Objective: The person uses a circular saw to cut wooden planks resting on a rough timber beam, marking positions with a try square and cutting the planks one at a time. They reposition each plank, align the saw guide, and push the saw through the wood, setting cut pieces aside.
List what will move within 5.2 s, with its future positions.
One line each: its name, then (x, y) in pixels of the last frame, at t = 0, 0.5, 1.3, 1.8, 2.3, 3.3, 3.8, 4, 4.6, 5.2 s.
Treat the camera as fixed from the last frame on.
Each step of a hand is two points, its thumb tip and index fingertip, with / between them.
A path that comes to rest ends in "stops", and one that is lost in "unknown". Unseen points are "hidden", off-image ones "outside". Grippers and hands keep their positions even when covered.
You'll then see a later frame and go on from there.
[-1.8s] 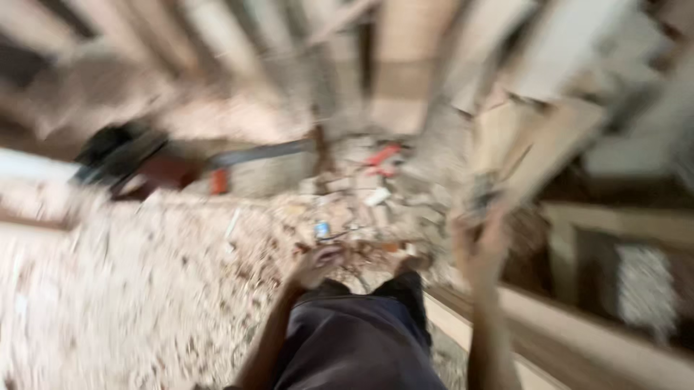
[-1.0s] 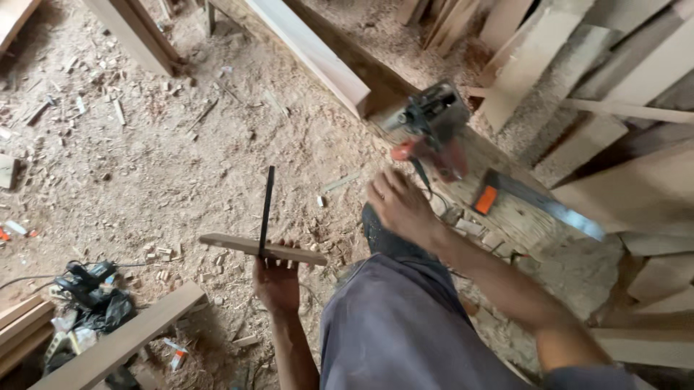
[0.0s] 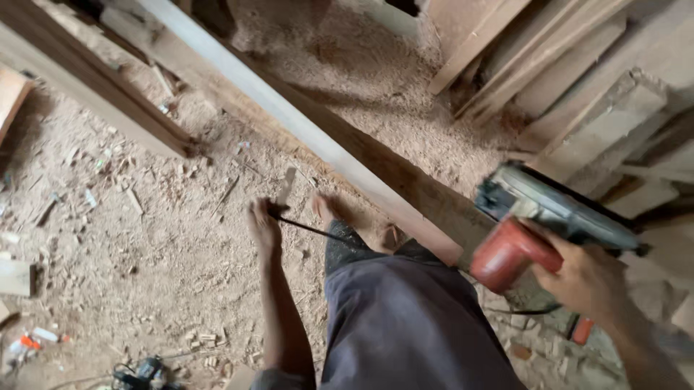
circular saw with red handle: (537, 225) (348, 148) (321, 131) (322, 129) (318, 132) (316, 146) (319, 152) (322, 157) (321, 150) (309, 146)
T-shaped wood and metal saw guide: (280, 211) (239, 63) (332, 43) (353, 52) (346, 77) (334, 87) (327, 72) (327, 74) (323, 71) (326, 83)
left hand: (255, 197)/(270, 199) (225, 28)/(230, 37) (348, 6)/(342, 11) (386, 22)/(376, 28) (378, 61)/(366, 70) (360, 76)/(349, 80) (285, 157)/(281, 143) (298, 157)/(291, 146) (293, 146)/(288, 150) (320, 88)/(311, 102)
right hand: (536, 267)/(533, 225) (340, 200)/(341, 168) (315, 198)/(310, 166) (317, 198)/(308, 161) (311, 189)/(311, 159) (312, 194)/(311, 162) (309, 187)/(312, 157) (316, 191)/(314, 160) (319, 186)/(314, 154) (298, 183)/(297, 149)

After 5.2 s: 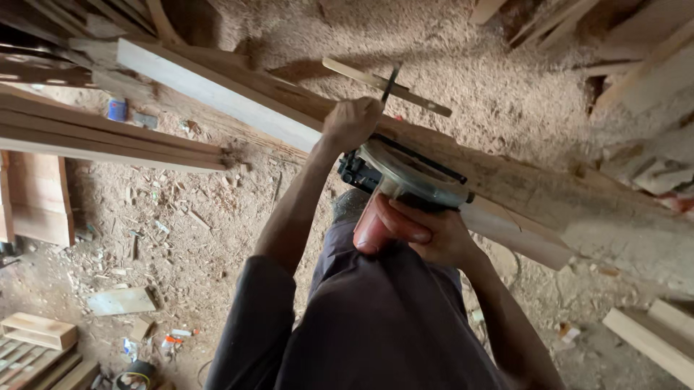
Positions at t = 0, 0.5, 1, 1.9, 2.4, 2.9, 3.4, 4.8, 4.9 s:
T-shaped wood and metal saw guide: (387, 89) (385, 93) (390, 95) (377, 95) (372, 94) (383, 98) (385, 100) (375, 99) (373, 101)
left hand: (383, 99)/(373, 116) (385, 100)/(384, 99) (348, 192)/(336, 177) (381, 105)/(373, 109) (382, 102)/(377, 98) (339, 123)/(346, 122) (341, 177)/(326, 185) (379, 113)/(376, 113) (378, 117)/(375, 116)
right hand: (401, 234)/(394, 203) (399, 240)/(391, 205) (400, 238)/(387, 207) (395, 239)/(382, 206) stops

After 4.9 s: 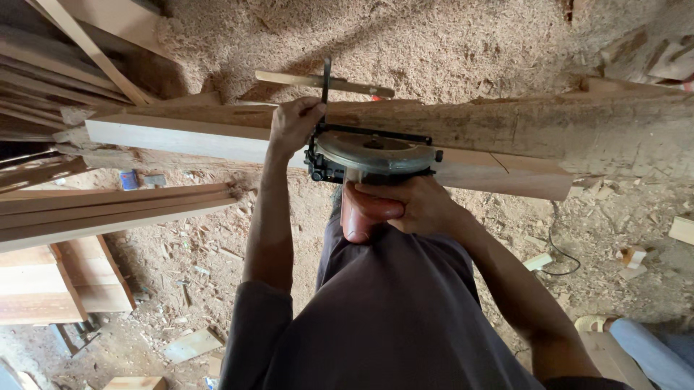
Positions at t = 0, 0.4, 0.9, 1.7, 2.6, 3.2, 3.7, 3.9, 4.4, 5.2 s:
circular saw with red handle: (371, 171) (373, 171) (374, 170) (375, 170) (377, 167) (364, 169) (364, 174) (364, 173) (353, 181) (357, 169)
T-shaped wood and metal saw guide: (325, 85) (324, 90) (327, 95) (330, 102) (332, 96) (326, 98) (320, 106) stops
left hand: (330, 98)/(329, 98) (340, 103)/(327, 105) (329, 116)/(326, 111) (411, 170)/(411, 157) (416, 157)/(413, 155) (418, 162)/(406, 150) (416, 172)/(413, 156) (412, 177)/(422, 152) (379, 210)/(408, 177) (385, 196)/(403, 169)
right hand: (385, 217)/(358, 187) (388, 217)/(358, 189) (402, 231)/(384, 192) (434, 168)/(443, 184) (440, 152)/(455, 175) (443, 169)/(441, 165) (420, 190)/(422, 139) (426, 186)/(415, 139) (411, 202)/(406, 146) (406, 203)/(404, 165)

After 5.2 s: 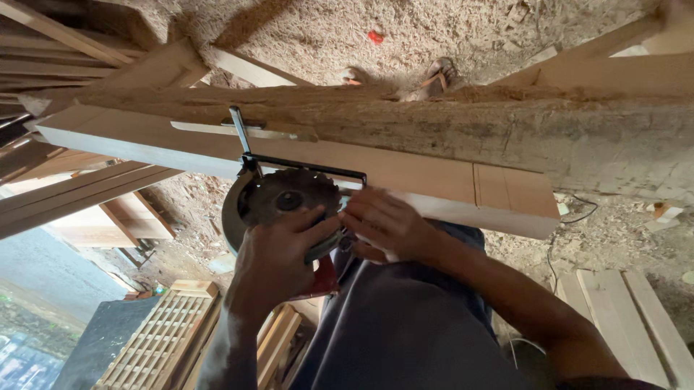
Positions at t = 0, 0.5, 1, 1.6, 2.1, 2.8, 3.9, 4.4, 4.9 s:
circular saw with red handle: (288, 217) (295, 209) (296, 208) (298, 211) (297, 213) (295, 217) (291, 225) stops
left hand: (318, 250)/(338, 219) (334, 261)/(330, 212) (330, 250)/(317, 227) (347, 265)/(325, 234) (344, 257)/(326, 237) (337, 249)/(336, 240) (340, 269)/(338, 257) (342, 279)/(341, 267) (344, 268)/(342, 264)
right hand: (352, 239)/(342, 210) (354, 228)/(350, 215) (352, 229)/(345, 217) (354, 228)/(350, 214) (354, 229)/(349, 215) (353, 230)/(358, 224) (353, 234)/(352, 225) (359, 232)/(361, 226) (358, 234)/(361, 221)

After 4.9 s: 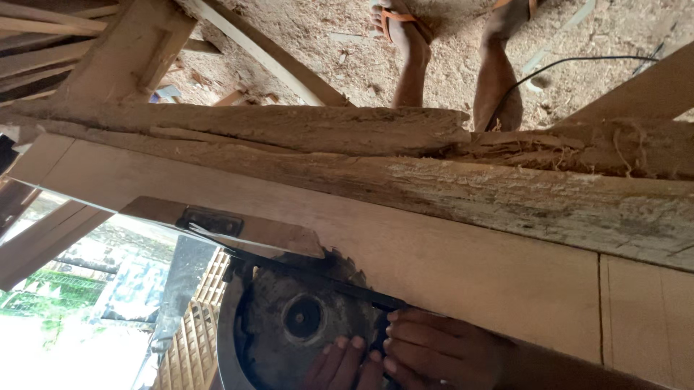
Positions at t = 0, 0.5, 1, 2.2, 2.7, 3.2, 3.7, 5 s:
circular saw with red handle: (303, 320) (299, 319) (299, 320) (286, 313) (291, 313) (302, 326) (307, 325) (298, 328)
left hand: (374, 357)/(372, 353) (373, 360)/(369, 352) (370, 349)/(373, 350) (355, 348)/(355, 346) (364, 353)/(364, 341) (372, 379)/(383, 343) outside/(383, 344) (362, 377)/(361, 365)
right hand: (390, 359)/(394, 345) (394, 358)/(391, 344) (398, 369)/(402, 358) (385, 347)/(383, 350) (382, 356)/(381, 345) (379, 354)/(394, 343) (388, 374)/(409, 351) (413, 369)/(425, 360)

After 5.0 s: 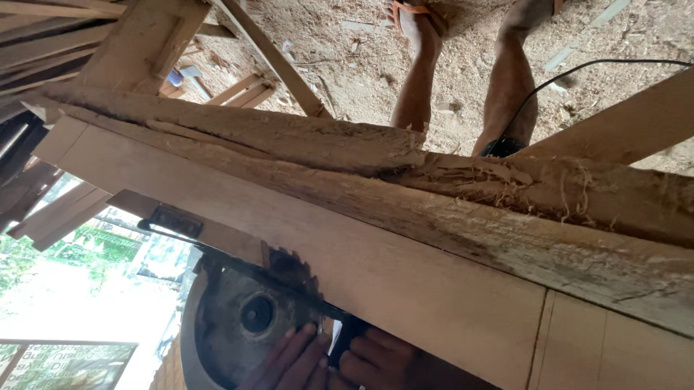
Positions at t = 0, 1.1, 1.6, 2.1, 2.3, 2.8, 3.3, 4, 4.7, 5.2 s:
T-shaped wood and metal saw guide: (180, 227) (180, 227) (180, 227) (180, 227) (180, 227) (180, 227) (180, 227) (180, 227) (164, 225) (165, 219)
left hand: (318, 370)/(317, 359) (312, 366)/(309, 352) (313, 360)/(311, 347) (323, 381)/(314, 349) (322, 379)/(315, 345) (316, 382)/(316, 347) (307, 380)/(316, 346) outside/(317, 349) (310, 387)/(307, 370) (262, 366)/(230, 373)
right hand: (358, 371)/(369, 365) (335, 365)/(352, 361) (345, 369)/(351, 357) (343, 379)/(343, 360) (349, 380)/(338, 359) (342, 367)/(328, 348) (338, 358)/(327, 335) (324, 366)/(343, 348) (347, 330)/(353, 311) (375, 326)/(381, 301)

